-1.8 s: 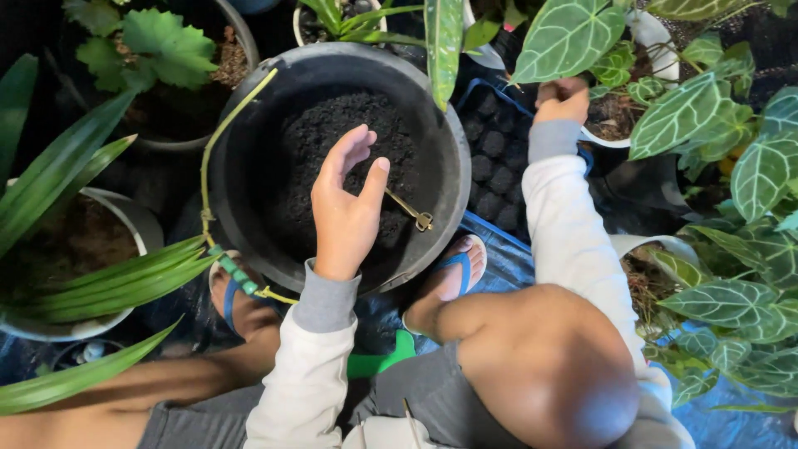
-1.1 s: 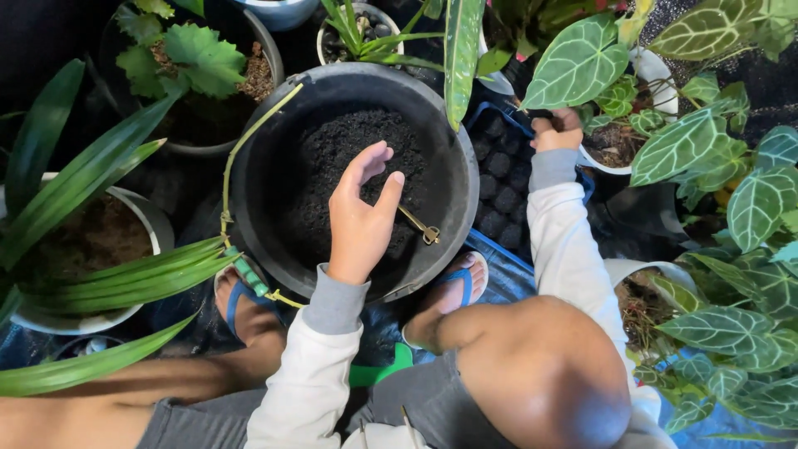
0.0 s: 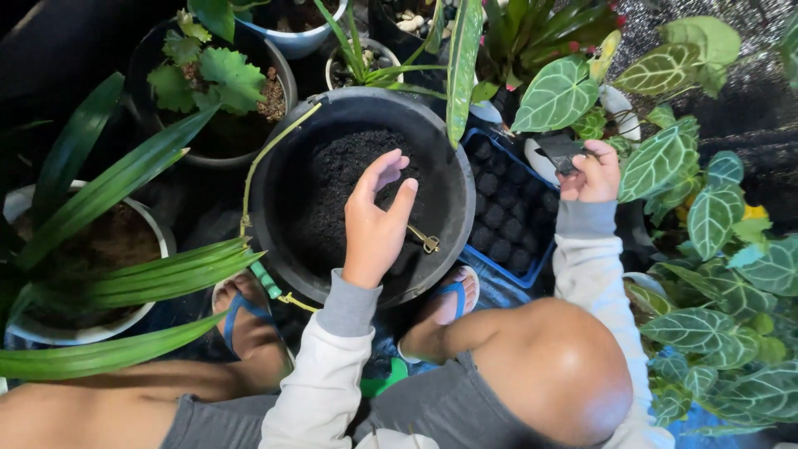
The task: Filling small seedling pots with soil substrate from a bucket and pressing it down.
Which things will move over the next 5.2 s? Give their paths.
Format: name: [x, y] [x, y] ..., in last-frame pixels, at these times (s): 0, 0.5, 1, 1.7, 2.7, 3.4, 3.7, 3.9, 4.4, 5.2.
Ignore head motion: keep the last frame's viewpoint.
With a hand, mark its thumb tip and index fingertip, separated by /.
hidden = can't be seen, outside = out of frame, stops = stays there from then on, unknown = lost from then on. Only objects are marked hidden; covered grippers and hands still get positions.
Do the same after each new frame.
small black plastic seedling bag: [560, 152] [473, 200] [450, 204] [451, 184] [380, 188] [404, 206] [413, 206] [417, 216] [421, 202] [418, 189]
spare flat black seedling bags: [564, 155] [491, 209] [470, 219] [495, 224] hidden hidden hidden hidden hidden hidden
left hand: [414, 184]/[400, 153] [436, 196]/[437, 168] [438, 204]/[416, 174] [411, 182]/[406, 162] [345, 175]/[342, 166] [392, 197]/[376, 194] [405, 206]/[386, 198] [403, 207]/[392, 206] [402, 205]/[396, 210] [378, 192]/[373, 169]
right hand: [577, 152]/[594, 139] [512, 211]/[505, 179] [474, 216]/[478, 174] [501, 233]/[514, 213] [405, 214]/[399, 181] [420, 229]/[424, 201] [430, 220]/[431, 203] [438, 214]/[440, 214] [443, 201]/[444, 212] [430, 208]/[458, 199]

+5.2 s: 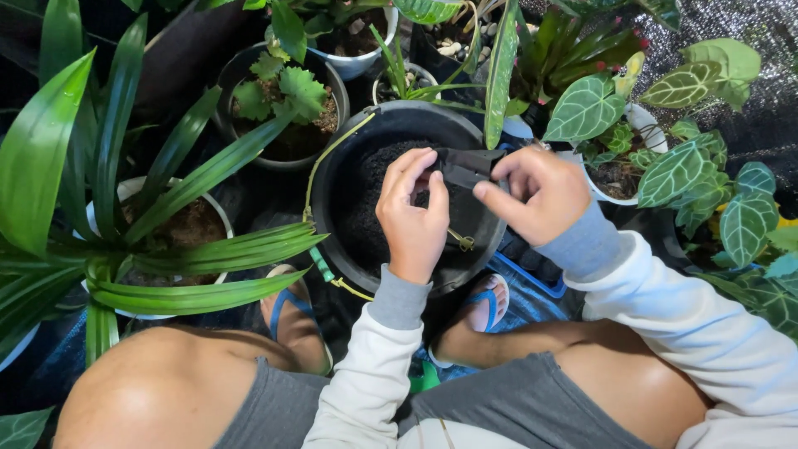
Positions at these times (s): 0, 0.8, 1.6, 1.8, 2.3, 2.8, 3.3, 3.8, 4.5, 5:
small black plastic seedling bag: [469, 168] [479, 161] [481, 173] [482, 169] [493, 168] [490, 164] [484, 174] [489, 169] stops
left hand: [435, 171]/[433, 152] [439, 174]/[429, 158] [440, 172]/[428, 158] [438, 171]/[423, 156] [444, 179]/[421, 159] [464, 187]/[446, 167] [448, 175]/[438, 175] [448, 181]/[459, 168] [462, 182]/[455, 157] [447, 182]/[445, 166]
right hand: [478, 185]/[501, 177] [482, 179]/[481, 220] [475, 190]/[480, 230] [471, 201]/[469, 214] [492, 173]/[482, 162] [485, 177]/[486, 155] [472, 188]/[469, 160] [476, 187]/[476, 160] [472, 184]/[473, 160] [472, 192]/[474, 163]

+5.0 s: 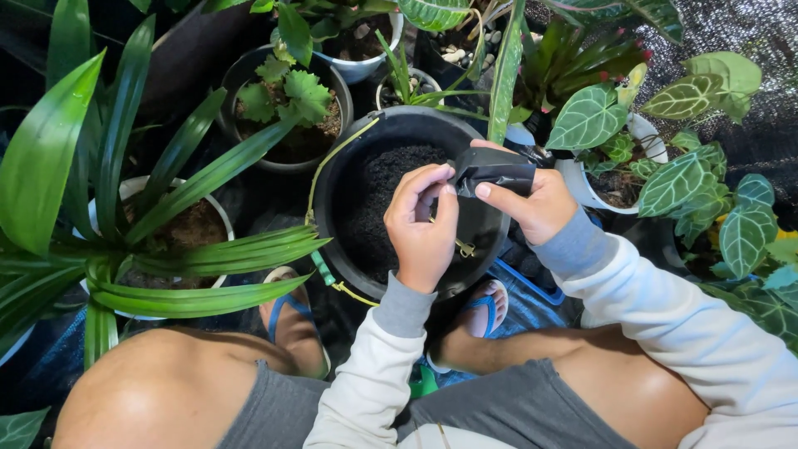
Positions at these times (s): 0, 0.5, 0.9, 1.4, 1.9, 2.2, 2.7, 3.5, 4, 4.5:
small black plastic seedling bag: [494, 172] [488, 177] [493, 174] [495, 175] [494, 175] [495, 179] [494, 181] [390, 189] [375, 176] [377, 173]
gold metal spoon: [460, 244] [460, 244] [460, 244] [460, 244] [460, 244] [460, 244] [460, 244] [460, 244] [423, 208] [409, 173]
left hand: [450, 184]/[449, 168] [451, 181]/[451, 174] [450, 189]/[453, 169] [454, 187]/[457, 165] [453, 185]/[456, 161] [453, 187]/[460, 169] [455, 185]/[458, 172] [367, 172]/[383, 161] [342, 164]/[361, 148] [347, 163]/[366, 148]
right hand: [475, 194]/[477, 166] [466, 201]/[469, 167] [476, 191]/[473, 166] [490, 176]/[480, 164] [488, 180]/[475, 165] [486, 184]/[475, 173] [486, 185]/[474, 170] [457, 262]/[468, 237] [451, 227]/[451, 221] [443, 187]/[435, 180]

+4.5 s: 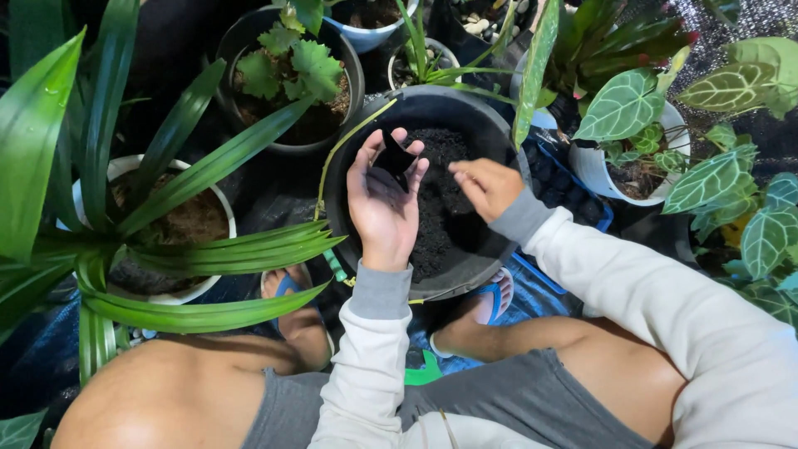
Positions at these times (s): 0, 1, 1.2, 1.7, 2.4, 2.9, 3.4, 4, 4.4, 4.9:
small black plastic seedling bag: [391, 163] [393, 161] [393, 160] [410, 163] [445, 173] [438, 161] [437, 174] [397, 170] [397, 169] [404, 175]
gold metal spoon: [449, 186] [511, 188] [546, 183] [615, 202] [711, 262] hidden hidden hidden [510, 213] [478, 244]
left hand: [358, 152]/[379, 135] [360, 172]/[372, 131] [374, 180]/[373, 132] [391, 180]/[388, 136] [427, 193]/[429, 151] [421, 183]/[412, 138] [387, 171]/[415, 135] [366, 165]/[386, 144] [369, 167]/[383, 140] [369, 159]/[388, 132]
right hand: [459, 177]/[450, 169] [523, 136]/[505, 153] [548, 129]/[529, 142] [594, 122]/[568, 137] [612, 137]/[581, 152] [505, 222]/[501, 210] [514, 232]/[508, 220] [563, 213]/[549, 203] [473, 194]/[470, 186] [450, 221]/[444, 222]

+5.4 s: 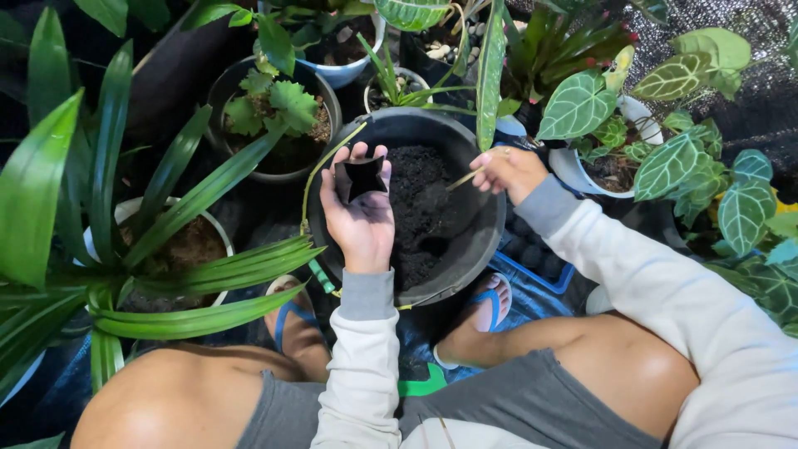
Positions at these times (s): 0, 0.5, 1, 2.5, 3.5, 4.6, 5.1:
small black plastic seedling bag: [362, 180] [378, 179] [402, 182] [418, 166] [428, 179] [371, 171] [383, 177]
gold metal spoon: [464, 180] [496, 151] [491, 157] [470, 167] [477, 176] hidden [427, 218]
left hand: [321, 171]/[342, 147] [342, 172]/[361, 148] [365, 173]/[384, 148] [378, 176]/[389, 138] [387, 163]/[427, 151] [332, 168]/[346, 161] [346, 163]/[369, 140]
right hand: [486, 157]/[475, 164] [540, 116]/[521, 126] [519, 133]/[506, 144] [494, 181]/[480, 176] [509, 174]/[493, 186] [455, 207]/[475, 207] [440, 213]/[430, 212]

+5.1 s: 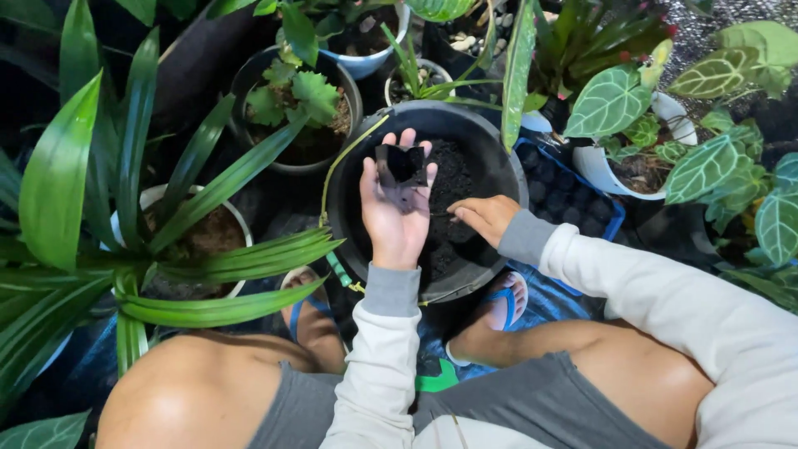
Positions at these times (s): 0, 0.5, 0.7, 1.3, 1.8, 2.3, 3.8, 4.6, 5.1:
small black plastic seedling bag: [401, 172] [393, 170] [390, 172] [392, 173] [423, 165] [425, 166] [431, 165] [430, 165] [436, 169]
gold metal spoon: [445, 215] [464, 194] [486, 175] [510, 157] [524, 144] [518, 146] [488, 171] [494, 177] [496, 172]
left hand: [365, 158]/[388, 134] [358, 161]/[372, 134] [357, 161]/[369, 134] [359, 162]/[369, 135] [396, 162]/[400, 137] [401, 163]/[408, 140] [402, 155]/[421, 130] [396, 159]/[414, 131] [400, 161]/[419, 134]
right hand: [458, 210]/[449, 208] [478, 170]/[471, 182] [512, 141]/[501, 155] [545, 122]/[530, 136] [572, 114]/[550, 127] [551, 126]/[534, 139] [517, 190]/[502, 186] [518, 208]/[508, 196] [511, 206]/[505, 194]

